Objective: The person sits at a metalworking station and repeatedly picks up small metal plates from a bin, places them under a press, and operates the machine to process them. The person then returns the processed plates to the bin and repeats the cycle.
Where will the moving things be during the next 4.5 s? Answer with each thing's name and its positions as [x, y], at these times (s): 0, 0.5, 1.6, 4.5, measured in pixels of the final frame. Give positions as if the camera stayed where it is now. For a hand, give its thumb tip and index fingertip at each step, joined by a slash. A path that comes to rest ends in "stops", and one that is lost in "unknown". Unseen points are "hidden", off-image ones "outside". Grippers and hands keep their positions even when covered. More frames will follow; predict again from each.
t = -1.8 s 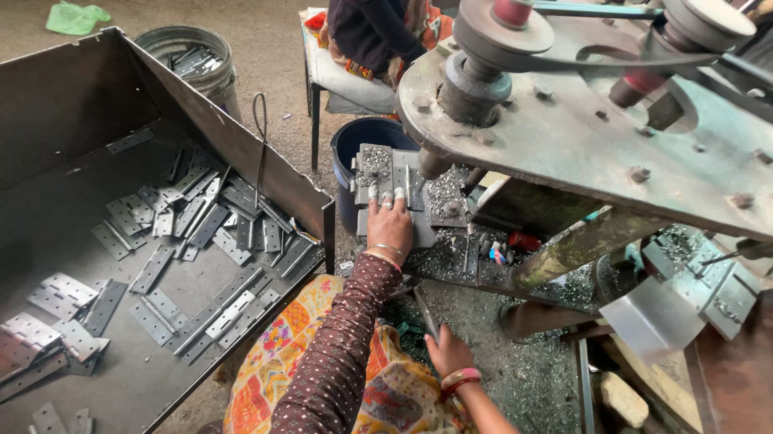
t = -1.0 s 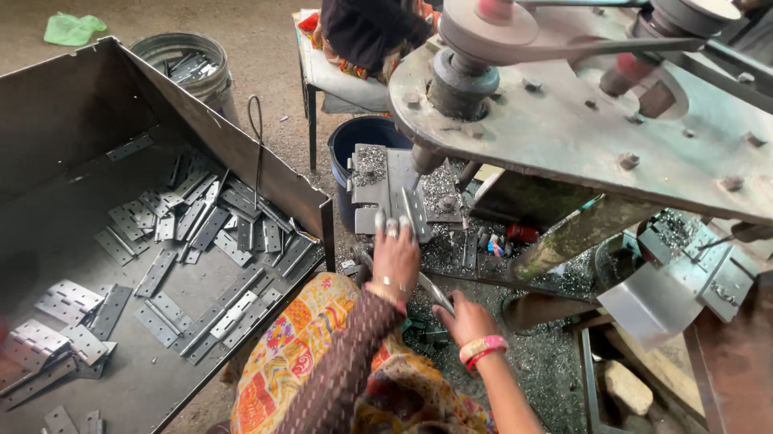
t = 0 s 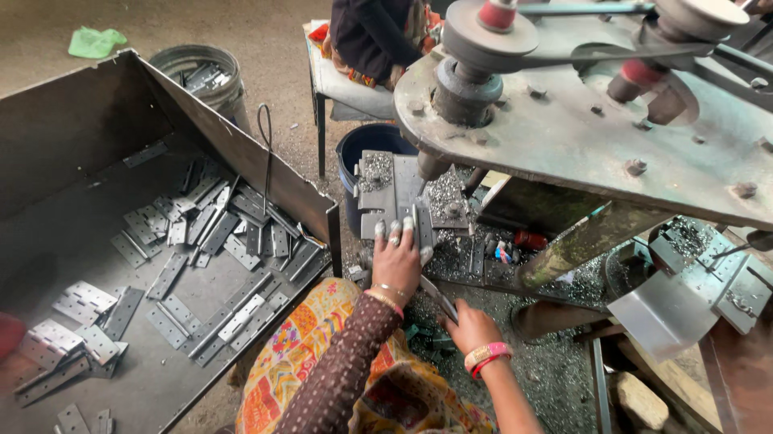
steel hinge with holes: [417, 225] [413, 203] [410, 183] [422, 171]
left hand: [417, 245]/[409, 227] [415, 225]/[411, 211] [412, 218]/[410, 212] [245, 226]/[242, 210]
right hand: [440, 315]/[456, 308] [440, 327]/[454, 324] [432, 326]/[445, 325] unknown

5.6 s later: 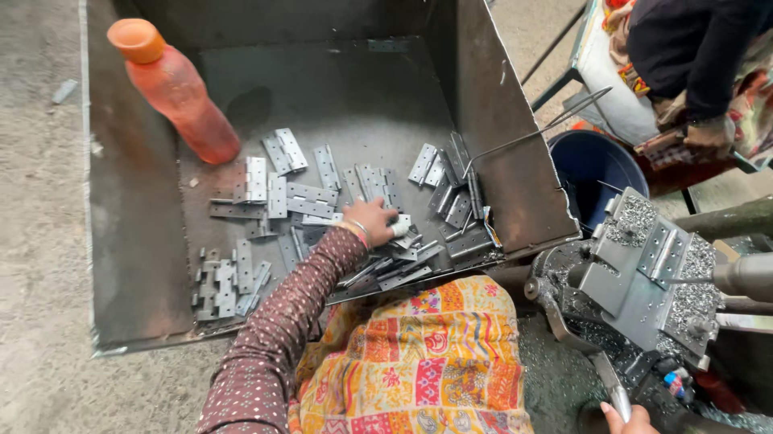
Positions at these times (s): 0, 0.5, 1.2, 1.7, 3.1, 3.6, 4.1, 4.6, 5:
metal machine lever handle: [605, 371] [599, 392] [591, 366] [573, 367] [528, 373] [528, 374] [531, 375] [563, 373] [570, 376]
steel hinge with holes: hidden hidden [368, 241] [404, 211] [628, 284] [630, 269] [644, 261] [634, 320] [670, 321]
steel hinge with holes: [250, 180] [247, 192] [288, 221] stops
left hand: [400, 232]/[393, 212] [295, 192]/[275, 169] [372, 264]/[375, 236] [392, 225]/[400, 203] [592, 299]/[582, 295] [593, 289]/[582, 287] [592, 283]/[586, 278] [575, 334]/[573, 327] [636, 327]/[635, 324]
right hand: [603, 404]/[631, 415] [602, 397]/[628, 413] [590, 392]/[614, 408] [564, 402]/[580, 405] [520, 405]/[531, 408] [521, 405]/[527, 412] [524, 404]/[531, 413] [565, 399]/[581, 398] [570, 402]/[581, 402]

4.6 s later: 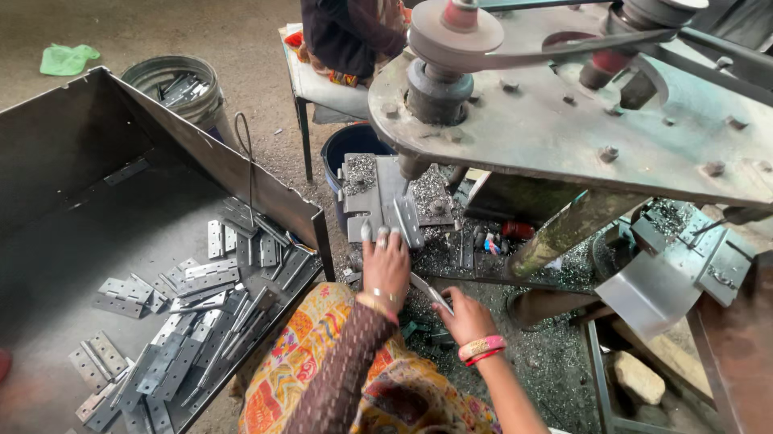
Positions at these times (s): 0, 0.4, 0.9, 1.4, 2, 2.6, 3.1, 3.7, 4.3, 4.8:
metal machine lever handle: [425, 288] [427, 287] [426, 292] [423, 304] [425, 309] [427, 304] [438, 294] [444, 278] [429, 294] [427, 299]
steel hinge with holes: [402, 223] [397, 211] [399, 224] [393, 207] [392, 200] [391, 193] [387, 177] stops
steel hinge with holes: hidden hidden hidden hidden hidden hidden hidden [179, 337] [356, 217] [398, 219]
left hand: [401, 258]/[399, 254] [412, 225]/[410, 224] [404, 248]/[390, 229] [396, 237]/[392, 227] [395, 228]/[393, 219] [394, 224]/[392, 220] [407, 229]/[400, 225] [198, 343]/[194, 335] [348, 230]/[347, 216] [404, 239]/[395, 228]
right hand: [436, 304]/[448, 294] [437, 304]/[447, 297] [434, 307]/[446, 298] [428, 330]/[441, 316] [428, 335]/[439, 335] [436, 333]/[453, 334] [441, 322]/[455, 317] [453, 304]/[471, 303] [437, 322]/[455, 317] [435, 326]/[453, 320]

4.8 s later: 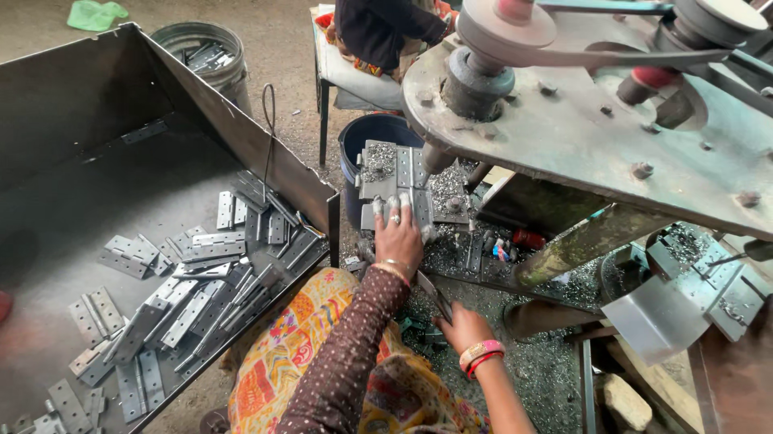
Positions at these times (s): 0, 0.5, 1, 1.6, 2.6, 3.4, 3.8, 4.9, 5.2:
steel hinge with holes: [413, 209] [412, 201] [411, 181] [411, 170] [421, 210] [412, 203] [412, 210] [412, 204] [413, 194]
left hand: [416, 229]/[409, 217] [420, 218]/[409, 208] [410, 211]/[406, 207] [409, 211]/[406, 208] [431, 224]/[426, 221] [420, 229]/[412, 226] [414, 237]/[411, 236] [419, 224]/[409, 222] [416, 217]/[412, 220]
right hand: [436, 319]/[454, 316] [435, 323]/[453, 323] [436, 316]/[451, 319] [435, 325]/[451, 328] [437, 312]/[452, 302] [436, 312]/[451, 308] [436, 314]/[451, 309] [432, 328]/[445, 326] [430, 327]/[443, 327]

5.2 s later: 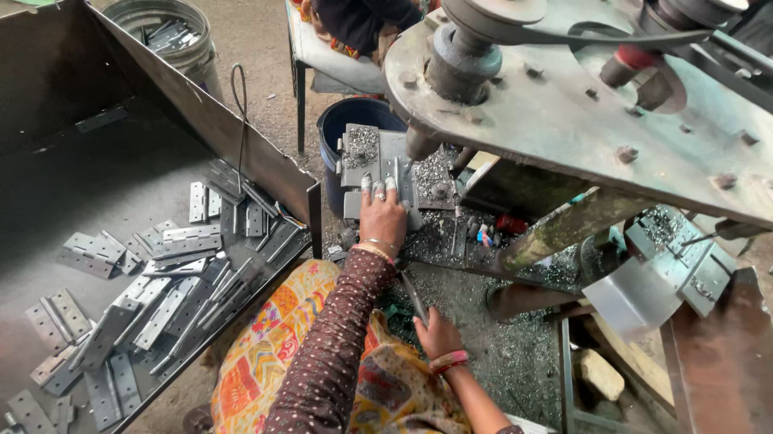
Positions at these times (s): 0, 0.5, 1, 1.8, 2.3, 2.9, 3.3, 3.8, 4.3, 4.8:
metal machine lever handle: [412, 294] [414, 297] [419, 292] [434, 264] [428, 268] [421, 277] [420, 275] [420, 285] stops
steel hinge with holes: [397, 182] [394, 170] [399, 154] stops
steel hinge with holes: hidden hidden hidden [128, 309] [183, 266] [382, 194] [390, 206] [399, 192] [398, 191] [400, 182]
left hand: [401, 206]/[396, 208] [397, 196]/[393, 196] [398, 187]/[396, 189] [174, 304]/[171, 294] [176, 301]/[166, 279] [376, 210]/[369, 191] [388, 238]/[382, 220] [403, 220]/[398, 213] [402, 220]/[397, 213] [408, 206]/[397, 202]
right hand: [416, 315]/[429, 315] [414, 315]/[429, 316] [419, 311]/[434, 310] [438, 291]/[454, 284] [434, 296]/[449, 290] [426, 302]/[442, 295] [421, 304]/[443, 295] [424, 312]/[437, 310] [426, 315]/[438, 313] [425, 315]/[442, 315]

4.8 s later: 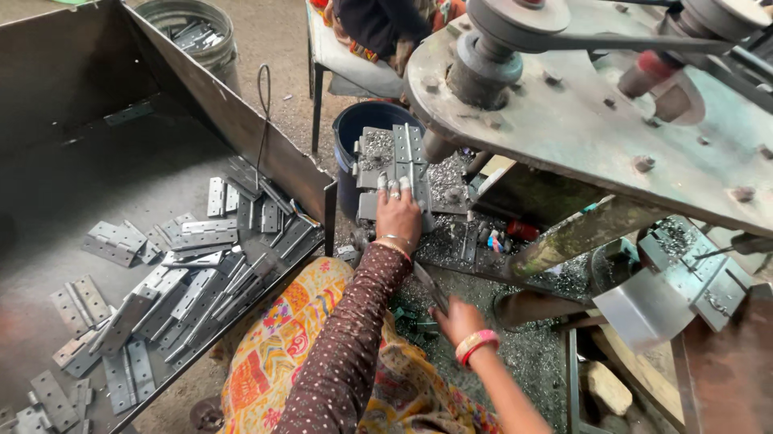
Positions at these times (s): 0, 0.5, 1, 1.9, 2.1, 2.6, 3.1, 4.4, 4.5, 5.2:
steel hinge with holes: [412, 183] [409, 166] [409, 156] [411, 224] [405, 189] [410, 205] [409, 186] [409, 173] [407, 172] [409, 159]
left hand: [420, 207]/[408, 203] [410, 204]/[407, 200] [404, 195]/[403, 195] [421, 232]/[417, 222] [423, 200]/[423, 191] [408, 234]/[405, 218] [412, 214]/[408, 207] [409, 201]/[405, 200] [410, 196]/[404, 197] [416, 208]/[412, 208]
right hand: [432, 316]/[448, 317] [434, 311]/[450, 308] [432, 313]/[449, 315] [430, 302]/[447, 300] [431, 302]/[447, 299] [429, 303]/[447, 302] [424, 315]/[436, 313] [431, 315]/[448, 316] [427, 317]/[440, 322] [426, 322]/[439, 323]

